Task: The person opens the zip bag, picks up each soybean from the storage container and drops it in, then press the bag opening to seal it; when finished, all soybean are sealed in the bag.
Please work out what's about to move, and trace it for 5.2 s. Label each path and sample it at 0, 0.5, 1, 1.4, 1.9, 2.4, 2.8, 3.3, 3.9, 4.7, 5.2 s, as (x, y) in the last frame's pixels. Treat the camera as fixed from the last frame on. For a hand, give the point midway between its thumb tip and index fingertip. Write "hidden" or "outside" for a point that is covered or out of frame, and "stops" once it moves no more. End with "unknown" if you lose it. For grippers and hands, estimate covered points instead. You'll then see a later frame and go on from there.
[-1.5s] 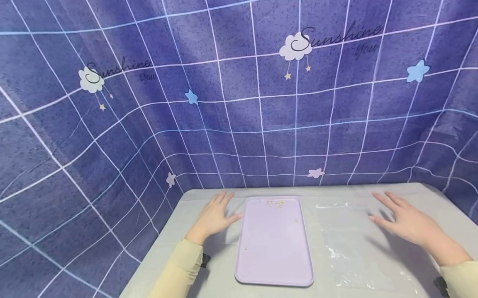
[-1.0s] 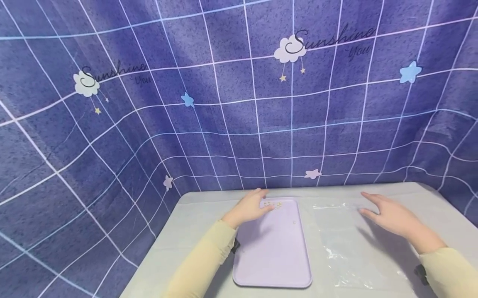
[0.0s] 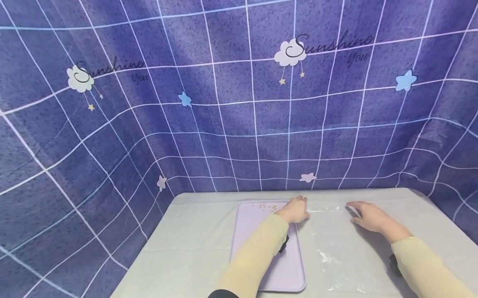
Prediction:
clear plastic zip bag: (337, 248) (339, 249) (340, 249) (342, 243) (341, 239) (339, 238) (340, 237) (341, 237) (342, 238) (348, 238) (335, 235)
left hand: (303, 207) (305, 215) (308, 209) (315, 204) (313, 209) (317, 212) (319, 215) (314, 212) (314, 212) (318, 214) (303, 203)
right hand: (344, 212) (345, 215) (346, 214) (342, 209) (334, 198) (324, 211) (323, 212) (323, 212) (324, 217) (324, 220) (330, 225)

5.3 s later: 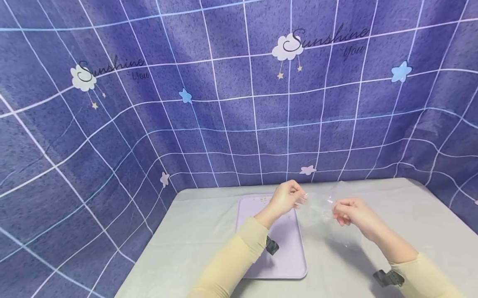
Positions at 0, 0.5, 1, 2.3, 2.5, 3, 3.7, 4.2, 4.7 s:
clear plastic zip bag: (327, 218) (322, 207) (323, 212) (319, 219) (320, 219) (316, 215) stops
left hand: (298, 193) (286, 189) (297, 193) (300, 199) (296, 195) (244, 221) (240, 244) (283, 198) (311, 198)
right hand: (331, 215) (340, 219) (334, 200) (324, 196) (322, 197) (323, 198) (321, 199) stops

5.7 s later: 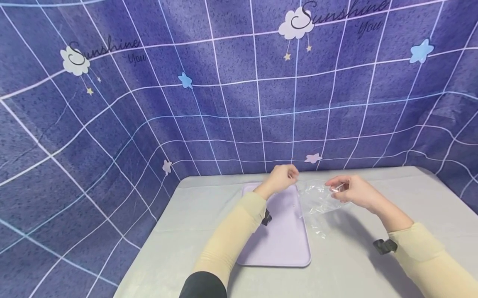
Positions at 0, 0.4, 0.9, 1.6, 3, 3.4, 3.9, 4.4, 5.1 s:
soybean: (293, 206) (293, 206) (295, 205) (304, 174) hidden hidden hidden hidden hidden
soybean: (258, 187) (258, 187) (258, 187) hidden hidden hidden (259, 186) (266, 184) (318, 182)
left hand: (292, 177) (292, 198) (291, 203) (298, 176) (270, 172) (257, 184) (253, 186) (260, 182) (312, 183)

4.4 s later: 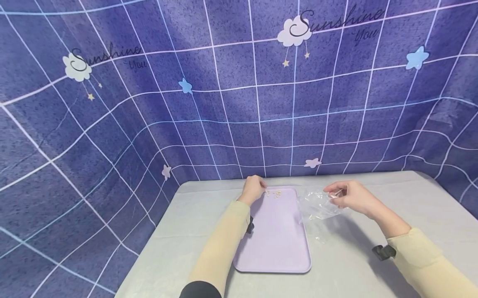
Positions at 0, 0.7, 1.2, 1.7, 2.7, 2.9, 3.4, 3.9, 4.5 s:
soybean: (265, 188) (317, 187) hidden hidden hidden hidden hidden hidden hidden
soybean: hidden hidden hidden hidden (272, 195) (275, 191) (306, 175) (327, 191) hidden
left hand: (260, 187) (311, 188) (311, 179) (273, 186) (265, 195) (270, 190) (302, 174) (321, 190) (277, 180)

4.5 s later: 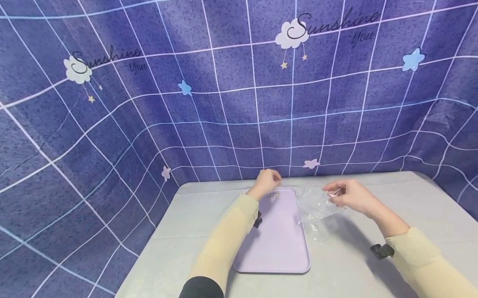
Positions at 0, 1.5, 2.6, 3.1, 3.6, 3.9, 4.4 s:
left hand: (276, 181) (284, 177) (303, 174) (264, 186) (259, 192) (258, 193) (264, 187)

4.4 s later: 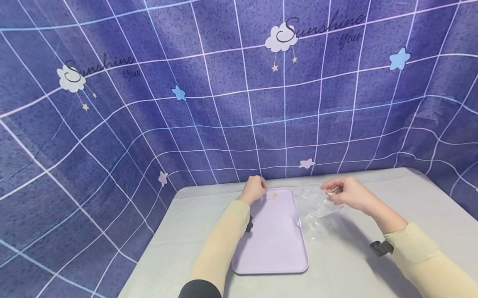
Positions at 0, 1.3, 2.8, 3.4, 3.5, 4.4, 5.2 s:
soybean: hidden hidden (270, 199) (302, 180) (307, 181) hidden hidden
left hand: (260, 189) (306, 177) (264, 196) (297, 180) (302, 181) (308, 180) (268, 195)

